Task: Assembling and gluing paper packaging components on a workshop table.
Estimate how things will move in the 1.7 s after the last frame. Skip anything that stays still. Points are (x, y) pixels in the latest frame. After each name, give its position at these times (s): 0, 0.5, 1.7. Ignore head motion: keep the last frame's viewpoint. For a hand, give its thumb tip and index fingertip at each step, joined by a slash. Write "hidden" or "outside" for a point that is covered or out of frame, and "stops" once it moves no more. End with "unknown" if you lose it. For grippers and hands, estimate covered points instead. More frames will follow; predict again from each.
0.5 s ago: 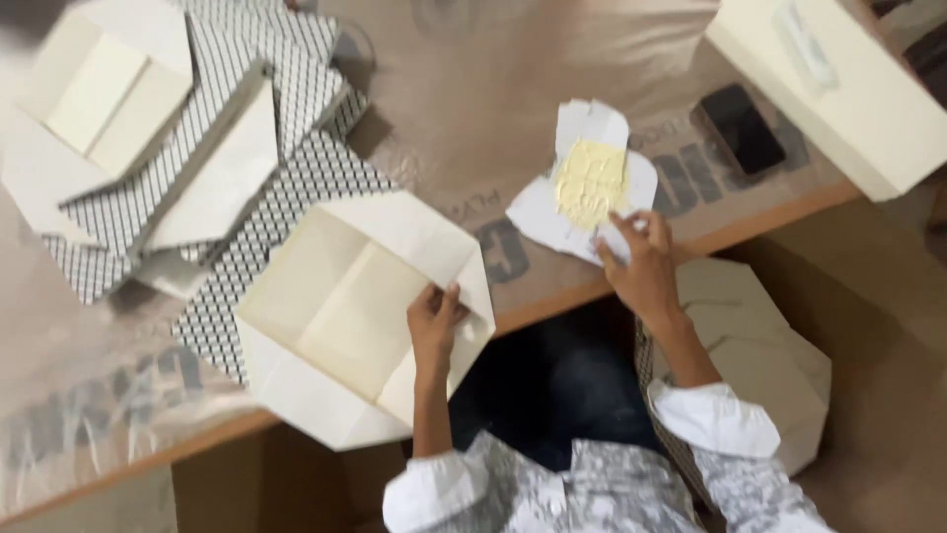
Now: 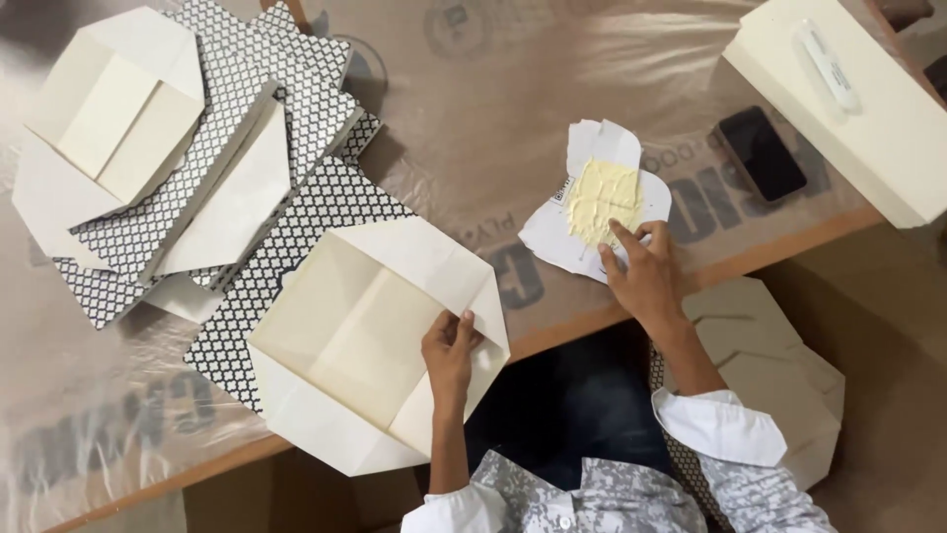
left hand: (466, 311)/(473, 309) (465, 299)/(472, 309) (450, 335)/(464, 334)
right hand: (602, 251)/(612, 223) (617, 265)/(613, 243) (503, 323)/(490, 298)

